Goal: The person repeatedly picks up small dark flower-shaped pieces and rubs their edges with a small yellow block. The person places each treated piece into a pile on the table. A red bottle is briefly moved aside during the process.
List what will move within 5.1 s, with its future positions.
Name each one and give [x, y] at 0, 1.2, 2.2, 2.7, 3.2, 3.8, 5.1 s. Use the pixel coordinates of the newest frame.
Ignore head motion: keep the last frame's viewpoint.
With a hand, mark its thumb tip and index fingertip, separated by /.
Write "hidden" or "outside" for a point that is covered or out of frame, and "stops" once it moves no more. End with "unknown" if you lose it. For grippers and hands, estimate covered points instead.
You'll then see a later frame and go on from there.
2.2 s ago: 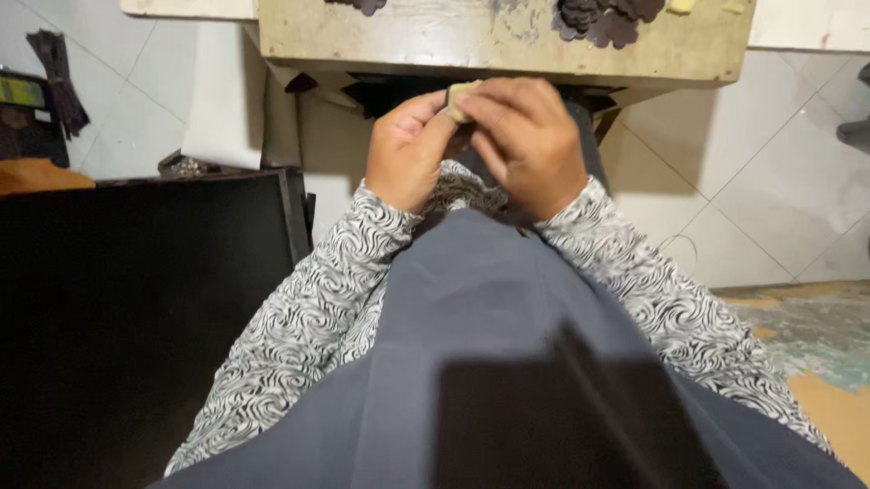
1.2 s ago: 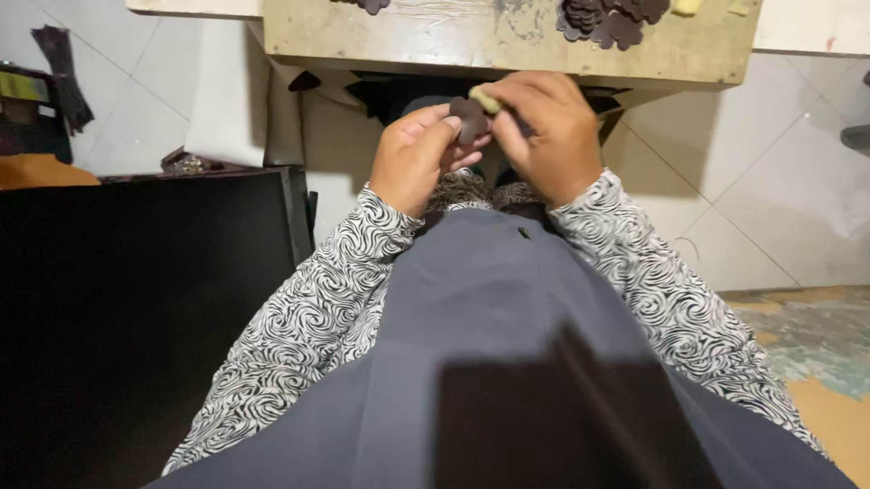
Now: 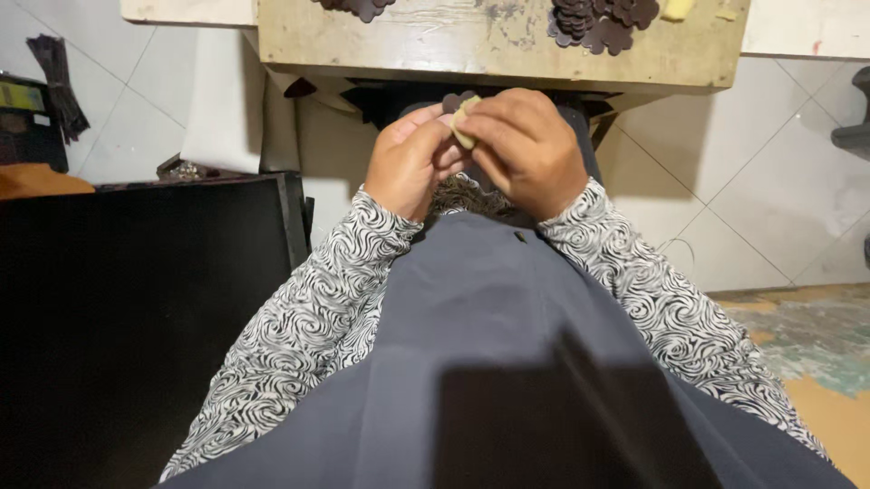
small yellow sponge block: [465, 121] [516, 118] [518, 122] [513, 127] [510, 123] [538, 98] [496, 111]
dark brown flower-shaped piece: [458, 106] [380, 25] hidden hidden hidden hidden hidden
dark brown flower-shaped piece: hidden hidden hidden hidden outside [478, 68] [478, 101]
left hand: [453, 110]/[476, 112] [371, 31]/[369, 26] outside unknown
right hand: [483, 133]/[480, 113] [520, 122]/[519, 109] [521, 127]/[522, 114] [517, 131]/[516, 119] [516, 123]/[513, 113] [539, 103]/[541, 87] [506, 122]/[504, 104]

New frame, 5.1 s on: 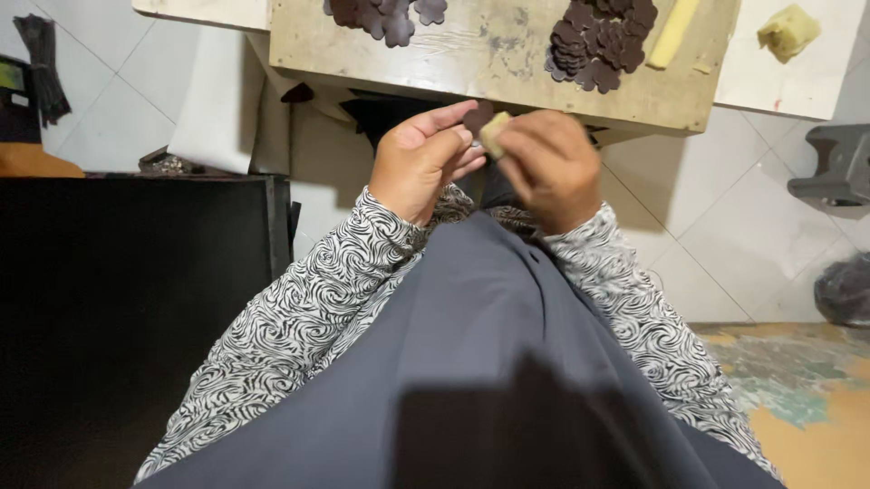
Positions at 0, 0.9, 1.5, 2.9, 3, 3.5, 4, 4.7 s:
small yellow sponge block: [495, 133] [509, 126] [483, 140] [476, 135] [482, 136] [477, 147] [516, 141] [472, 143]
dark brown flower-shaped piece: [477, 122] [482, 136] hidden hidden hidden [469, 128] [472, 142] hidden
left hand: [462, 130]/[475, 106] [469, 142]/[482, 123] [462, 142]/[472, 125] [471, 153]/[490, 139] [468, 153]/[486, 136] [456, 138]/[471, 127] [448, 144]/[473, 126] [458, 149]/[472, 120]
right hand: [503, 144]/[502, 127] [514, 146]/[512, 121] [497, 157]/[497, 131] [500, 153]/[499, 128] [496, 152]/[493, 128] [492, 163]/[494, 145] [524, 154]/[526, 138] [484, 155]/[481, 135]

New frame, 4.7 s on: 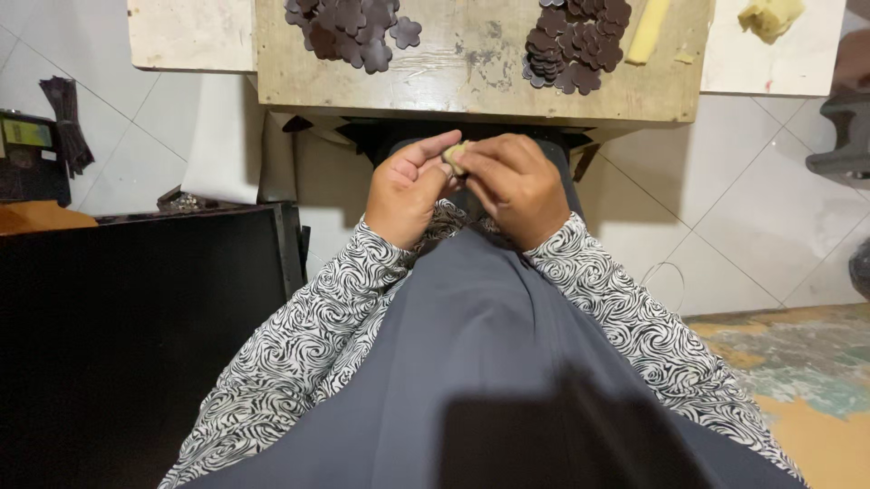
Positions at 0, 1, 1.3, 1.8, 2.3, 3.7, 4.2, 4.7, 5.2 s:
small yellow sponge block: [455, 158] [456, 162] [461, 151] [467, 155] [465, 167] [480, 138] [513, 158] [507, 160] [500, 158]
dark brown flower-shaped piece: hidden [450, 154] [449, 145] [449, 145] hidden [451, 147] [416, 143] [367, 51] hidden
left hand: [446, 163]/[457, 134] [434, 158]/[435, 118] [433, 150]/[434, 111] [434, 151]/[434, 112] [449, 167]/[435, 106] [441, 156]/[459, 141] [413, 137]/[422, 140] [389, 31]/[376, 28] [418, 121]/[418, 108]
right hand: [469, 168]/[463, 149] [466, 180]/[463, 163] [475, 180]/[469, 164] [485, 179]/[476, 163] [483, 172]/[475, 156] [488, 155]/[483, 132] [510, 158]/[507, 144] [501, 157]/[499, 143] [492, 155]/[492, 141]

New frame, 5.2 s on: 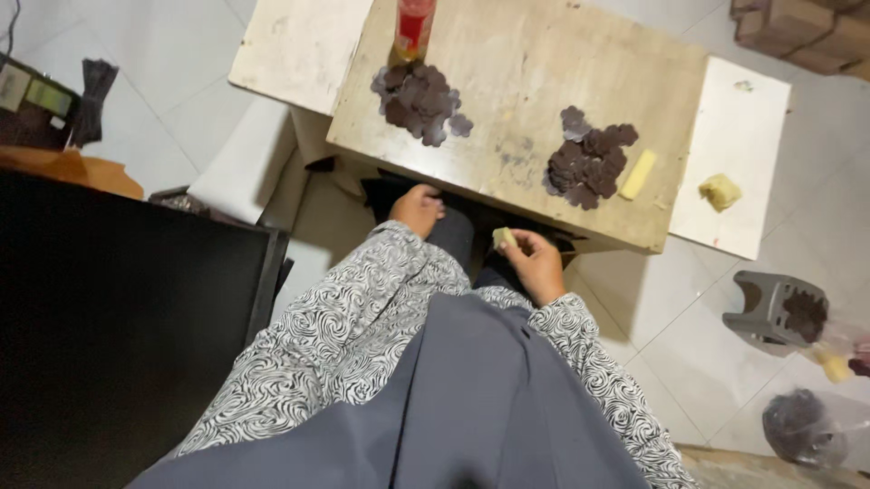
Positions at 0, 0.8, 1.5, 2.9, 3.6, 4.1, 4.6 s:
small yellow sponge block: [504, 239] [501, 241] [505, 243] hidden [591, 99] hidden hidden
plastic bottle with red label: [413, 24] [413, 24] [413, 24] hidden [490, 83] [545, 77] [552, 89]
left hand: [444, 190]/[445, 180] [515, 151]/[519, 138] [491, 54]/[443, 14] [474, 132]/[433, 63] [485, 83]/[487, 70] [583, 114]/[536, 54] [581, 120]/[534, 61]

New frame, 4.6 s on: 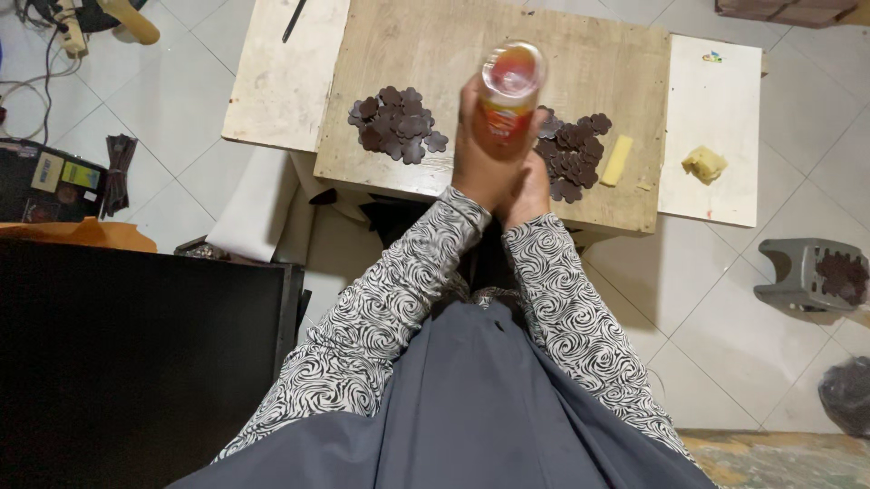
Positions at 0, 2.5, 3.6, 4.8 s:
small yellow sponge block: hidden [486, 213] [502, 235] [482, 152]
plastic bottle with red label: [507, 95] [387, 57] stops
left hand: [542, 119]/[489, 73] [409, 22]/outside [550, 129]/[538, 107] [490, 166]/[508, 146]
right hand: [518, 119]/[497, 104] [495, 203]/[484, 196] [502, 224]/[495, 220] [503, 173]/[495, 151]

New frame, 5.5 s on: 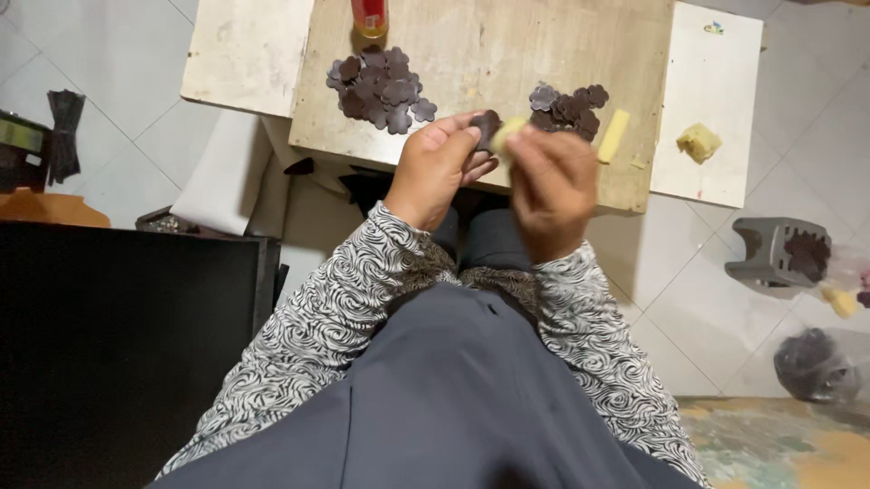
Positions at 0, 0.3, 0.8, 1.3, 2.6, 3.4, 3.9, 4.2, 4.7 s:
small yellow sponge block: [507, 136] [529, 133] [532, 138] [520, 140] [498, 150] [534, 141] [513, 144] [484, 148] [489, 143]
left hand: [473, 128]/[495, 116] [468, 127]/[488, 113] [479, 134]/[488, 120] [493, 148]/[506, 135] [474, 134]/[490, 127] [473, 150]/[497, 141] [476, 149]/[480, 117] [481, 154]/[497, 134] [479, 156]/[490, 127]
right hand: [513, 155]/[515, 137] [527, 150]/[528, 127] [535, 146]/[538, 131] [525, 146]/[530, 131] [497, 167]/[497, 149] [535, 160]/[544, 136] [521, 159]/[521, 136] [493, 160]/[492, 139] [498, 159]/[495, 139]

